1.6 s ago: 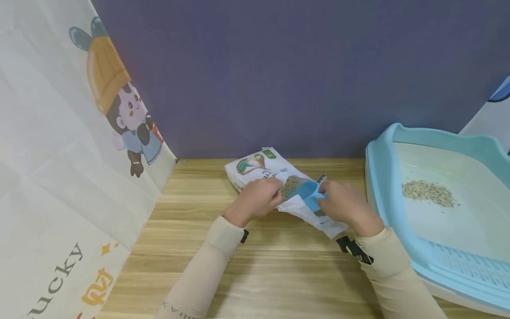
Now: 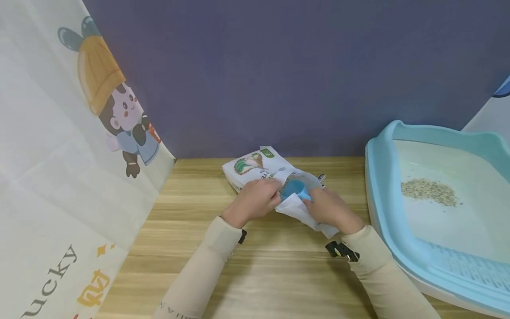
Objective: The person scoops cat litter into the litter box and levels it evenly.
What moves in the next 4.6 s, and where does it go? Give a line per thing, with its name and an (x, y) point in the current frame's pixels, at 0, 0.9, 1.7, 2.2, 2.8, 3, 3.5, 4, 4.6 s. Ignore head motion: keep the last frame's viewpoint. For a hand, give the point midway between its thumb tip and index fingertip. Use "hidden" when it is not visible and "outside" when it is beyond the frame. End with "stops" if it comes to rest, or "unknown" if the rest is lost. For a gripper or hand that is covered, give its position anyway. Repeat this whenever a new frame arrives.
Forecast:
right hand: (311, 205) (310, 202) (307, 204) (305, 207) (309, 203) (309, 203) (311, 203) (315, 201) (322, 200)

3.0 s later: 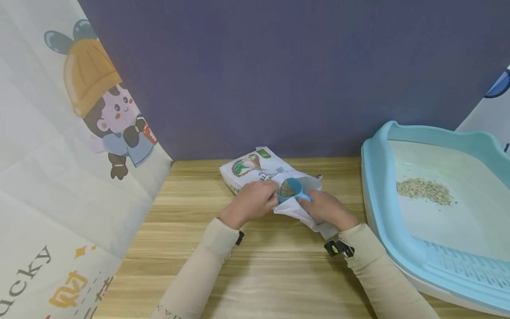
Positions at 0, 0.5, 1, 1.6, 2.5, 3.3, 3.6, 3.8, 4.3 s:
blue plastic litter scoop: (292, 190) (293, 190) (297, 190) (301, 189) (309, 191) (323, 204) (329, 206) (337, 205) (358, 190)
right hand: (307, 203) (309, 204) (313, 201) (320, 201) (331, 194) (353, 214) (362, 215) (372, 213) (397, 208)

